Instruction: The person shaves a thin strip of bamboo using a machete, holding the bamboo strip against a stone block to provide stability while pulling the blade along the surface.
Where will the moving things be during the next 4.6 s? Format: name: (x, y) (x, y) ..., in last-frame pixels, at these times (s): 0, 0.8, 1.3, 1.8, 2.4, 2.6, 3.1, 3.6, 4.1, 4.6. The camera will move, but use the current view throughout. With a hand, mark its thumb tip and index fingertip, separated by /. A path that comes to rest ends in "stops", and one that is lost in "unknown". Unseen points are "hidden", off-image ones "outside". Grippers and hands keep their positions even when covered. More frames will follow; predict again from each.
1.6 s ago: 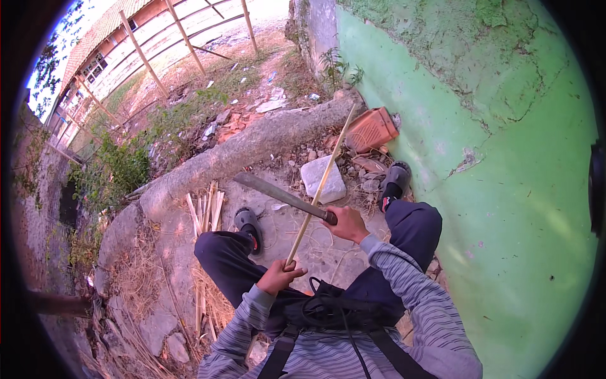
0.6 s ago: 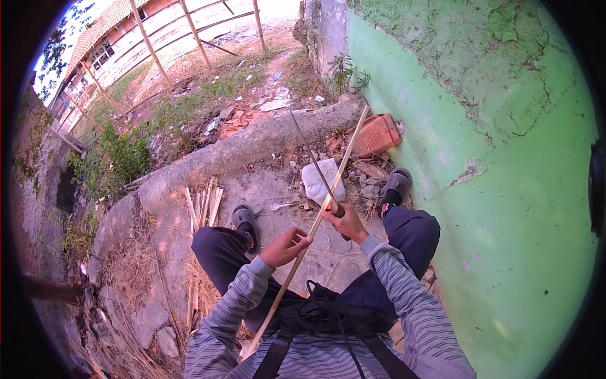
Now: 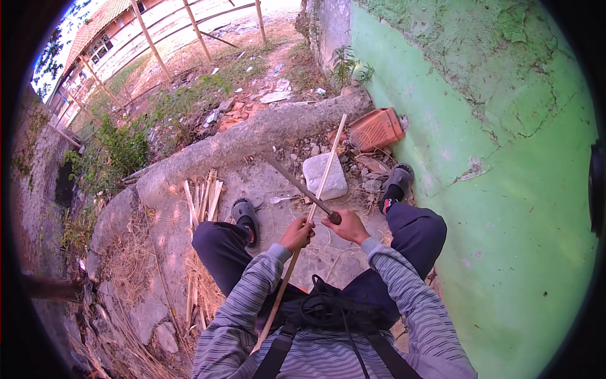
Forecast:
machete with dark handle: (303, 189) (300, 202) (297, 203) (307, 194) (303, 205) (292, 214) (300, 201) (286, 220) (292, 219) (323, 218)
thin bamboo strip: (303, 232) (316, 216) (313, 220) (312, 224) (308, 229) (299, 238) (295, 242) (291, 245) (301, 251) (298, 259)
left hand: (313, 221)/(314, 227) (313, 228)/(309, 232) (307, 239)/(303, 244) (305, 247)/(303, 251) (298, 256)/(293, 260) (289, 267)/(283, 271) (287, 266)/(284, 270) (282, 277)/(277, 279) (294, 274)/(288, 274) (298, 273)/(292, 273)
right hand: (323, 222)/(333, 222) (331, 224)/(336, 223) (331, 227)/(334, 225) (337, 221)/(339, 220) (334, 228)/(337, 227) (328, 232)/(331, 231) (328, 230)/(331, 230) (324, 238)/(326, 236) (328, 241)/(330, 240) (315, 231)/(318, 233)

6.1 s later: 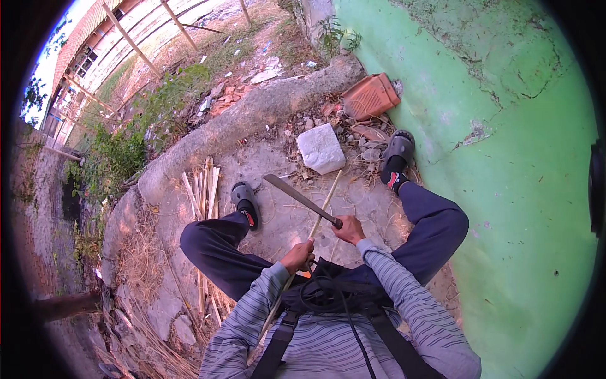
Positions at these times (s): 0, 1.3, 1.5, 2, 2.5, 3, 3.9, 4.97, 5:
machete with dark handle: (305, 200) (305, 204) (305, 208) (318, 214) (315, 219) (316, 219) (327, 214) stops
thin bamboo strip: (309, 240) (302, 247) (303, 248) (320, 241) (318, 240) (319, 240) stops
left hand: (312, 237)/(308, 252) (307, 246)/(303, 259) (307, 245)/(304, 260) (321, 243)/(318, 256) (321, 245)/(316, 251) (318, 247)/(314, 251) (319, 249)/(316, 250) (324, 244)/(316, 246) (324, 244)/(316, 246)
right hand: (334, 226)/(337, 225) (335, 230)/(338, 228) (334, 232)/(337, 230) (340, 239)/(345, 236) (336, 244)/(342, 241) (335, 244)/(342, 242) (340, 241)/(348, 240) stops

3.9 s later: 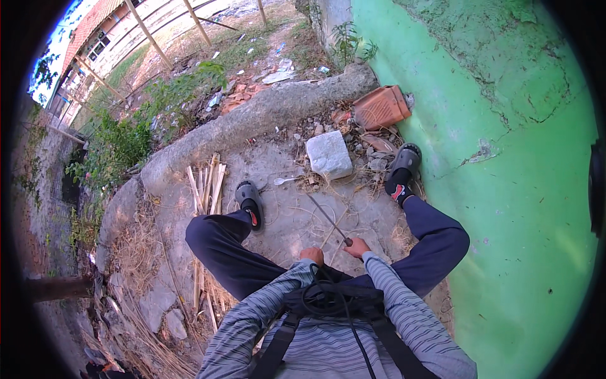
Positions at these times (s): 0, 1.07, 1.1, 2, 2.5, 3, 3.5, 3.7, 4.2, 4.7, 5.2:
machete with dark handle: (330, 220) (330, 219) (330, 219) (329, 220) (334, 218) (336, 219) (337, 219) (337, 219) (334, 219) (320, 208) (316, 197)
thin bamboo strip: (322, 245) (324, 242) (324, 242) (326, 239) (325, 239) (325, 239) (326, 239) (325, 238) (324, 237) (327, 228) (323, 226)
left hand: (320, 254)/(316, 255) (325, 249)/(317, 251) (325, 249)/(318, 250) (326, 248)/(320, 247) (326, 246)/(320, 248) (327, 246)/(320, 247) (328, 246)/(320, 247) (327, 246)/(320, 247) (326, 244)/(319, 248) (327, 233)/(324, 237) (323, 233)/(321, 236)

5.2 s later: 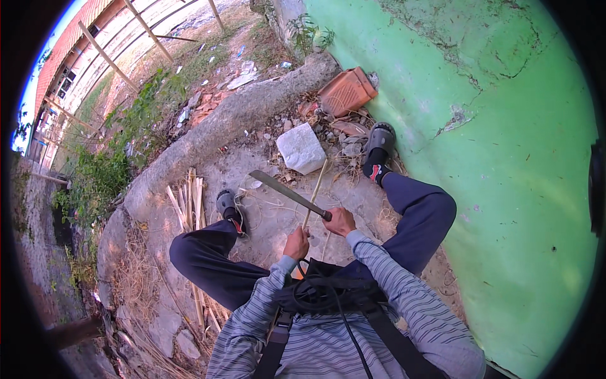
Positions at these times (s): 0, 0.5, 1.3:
machete with dark handle: (294, 195) (314, 197) (302, 209)
thin bamboo strip: (305, 223) (310, 236) (310, 232)
left hand: (307, 230)/(305, 233) (310, 244)/(307, 247) (310, 238)/(309, 245)
right hand: (325, 219)/(329, 219) (336, 223)/(341, 223) (328, 235)/(333, 234)

